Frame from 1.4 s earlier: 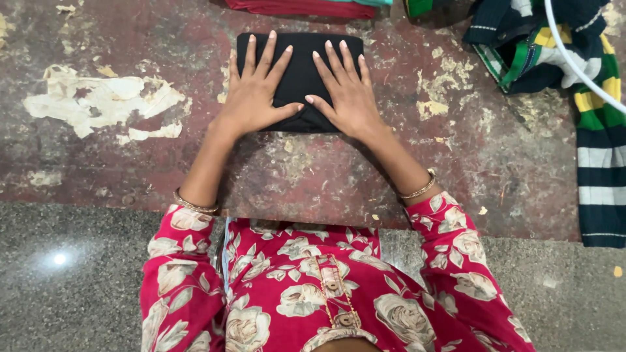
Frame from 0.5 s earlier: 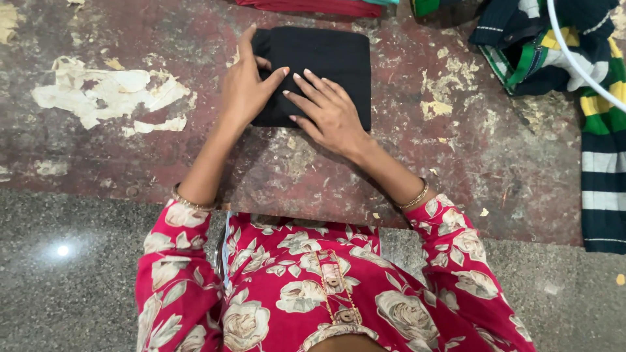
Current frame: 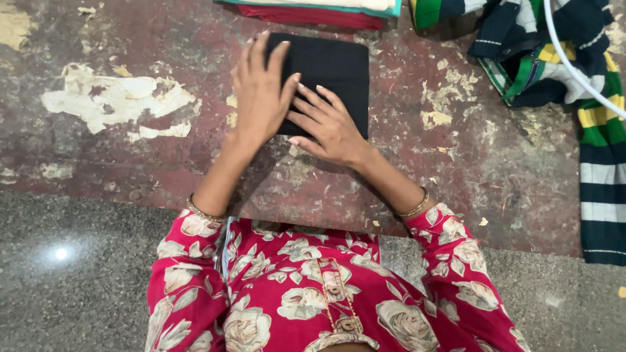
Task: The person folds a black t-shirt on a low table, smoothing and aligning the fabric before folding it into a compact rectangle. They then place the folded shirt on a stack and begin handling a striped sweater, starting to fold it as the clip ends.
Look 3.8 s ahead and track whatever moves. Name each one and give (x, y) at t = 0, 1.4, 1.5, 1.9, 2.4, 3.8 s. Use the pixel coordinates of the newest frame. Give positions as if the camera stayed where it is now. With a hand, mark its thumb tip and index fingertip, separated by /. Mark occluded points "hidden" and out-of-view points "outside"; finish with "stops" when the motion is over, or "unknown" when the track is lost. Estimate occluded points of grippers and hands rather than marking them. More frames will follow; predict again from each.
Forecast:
black t-shirt: (315, 85) (317, 98) (317, 101) (326, 69) (328, 75) (330, 73)
left hand: (296, 78)/(284, 44) (284, 80)/(238, 44) (288, 81)/(257, 46) (286, 74)/(280, 27) (266, 122)/(292, 104) (294, 84)/(260, 56)
right hand: (291, 141)/(289, 113) (354, 82)/(354, 68) (355, 82)/(354, 68) (364, 71)/(371, 43) (391, 117)/(374, 105) (367, 71)/(371, 47)

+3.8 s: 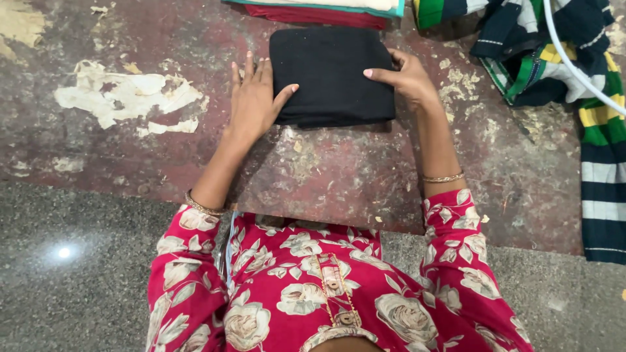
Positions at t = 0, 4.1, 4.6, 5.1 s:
black t-shirt: (332, 76) hidden hidden outside

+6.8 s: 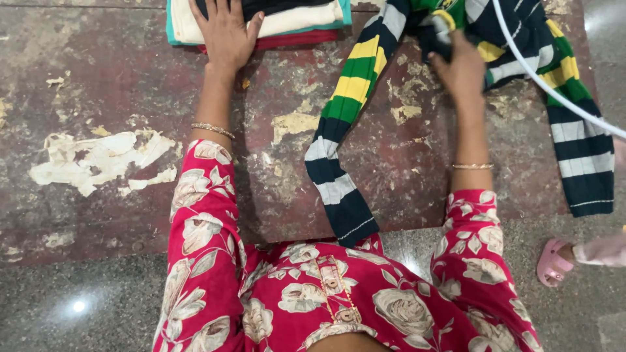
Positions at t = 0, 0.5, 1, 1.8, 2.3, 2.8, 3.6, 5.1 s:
striped sweater: (479, 34) (440, 72) (407, 88) (410, 93) (406, 95) (402, 90) (390, 95) (363, 124)
left hand: (261, 12)/outside (260, 12)/outside (259, 15)/outside (338, 147)/(339, 118) (332, 183)/(343, 148) (305, 132)/(314, 113) (250, 125)/(217, 83) (214, 96)/(207, 68)
right hand: (432, 56)/(451, 34) (346, 142)/(350, 120) (310, 161)/(320, 157) (344, 117)/(352, 93) (433, 76)/(425, 53) (466, 77)/(472, 43) (431, 109)/(431, 77) (422, 68)/(426, 23)

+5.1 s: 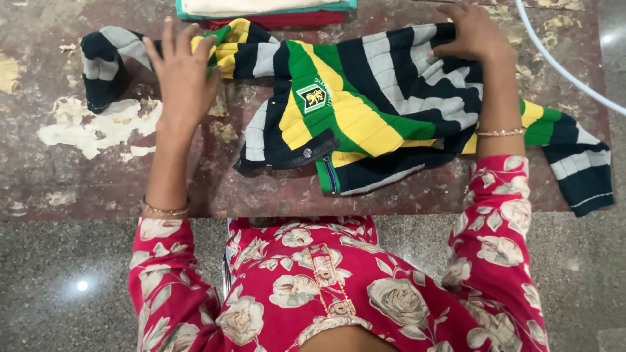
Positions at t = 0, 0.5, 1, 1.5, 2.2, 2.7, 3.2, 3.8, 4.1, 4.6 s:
striped sweater: (367, 108) (361, 106) (360, 94) (367, 79) (365, 73) (365, 66) (333, 53) (332, 57) (335, 58) (338, 70)
left hand: (215, 72)/(209, 41) (226, 81)/(215, 53) (148, 36)/(134, 10) unknown
right hand: (432, 54)/(439, 6) (441, 64)/(455, 38) (505, 38)/(525, 24) (508, 19)/(528, 4) (477, 56)/(509, 27) (490, 49)/(503, 39) (496, 43)/(505, 27) (406, 157)/(408, 128) (419, 146)/(417, 133) (474, 150)/(465, 139)

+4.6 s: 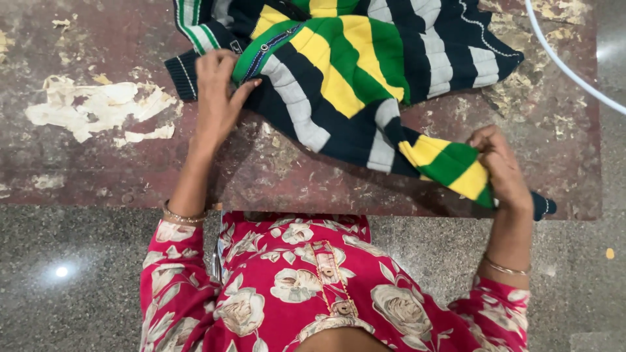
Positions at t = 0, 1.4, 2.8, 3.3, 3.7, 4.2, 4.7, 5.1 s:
striped sweater: (357, 68) (353, 87) (356, 92) (354, 90) (353, 93) (352, 95) (356, 98) (362, 101)
left hand: (258, 81)/(237, 60) (277, 118)/(272, 107) (292, 86)/(294, 90) (285, 85)/(292, 84) (285, 85)/(292, 83) (288, 89)/(291, 95) (305, 96)/(287, 113) (310, 100)/(288, 122)
right hand: (482, 159)/(474, 148) (288, 102)/(282, 90) (304, 75)/(295, 66) (304, 79)/(294, 68) (308, 82)/(295, 74) (305, 96)/(295, 85) (307, 92)/(300, 80) (311, 92)/(306, 86)

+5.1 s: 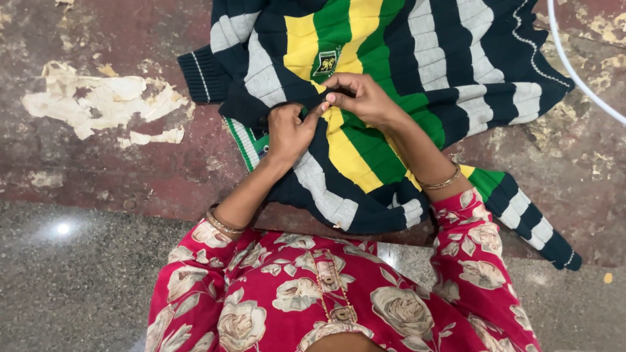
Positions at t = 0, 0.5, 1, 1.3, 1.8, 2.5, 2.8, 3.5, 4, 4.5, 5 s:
striped sweater: (377, 110) (376, 107) (373, 105) (372, 104) (370, 102) (371, 105) (372, 104) (373, 104) (375, 103) (375, 102) (370, 95)
left hand: (323, 106)/(299, 127) (321, 105)/(315, 92) (313, 103)/(305, 96) (313, 98)/(300, 97) (307, 93)/(308, 85) (303, 96)/(303, 84) (302, 99)/(302, 93) (315, 101)/(313, 100) (316, 105)/(312, 110) (317, 97)/(311, 93) (280, 112)/(272, 88)
right hand: (325, 98)/(320, 91) (334, 70)/(319, 62) (325, 87)/(321, 79) (321, 88)/(319, 80) (323, 84)/(317, 75) (323, 97)/(317, 83) (324, 98)/(316, 87) (322, 97)/(317, 85) (320, 98)/(320, 85) (323, 86)/(317, 73) (330, 57)/(324, 48)

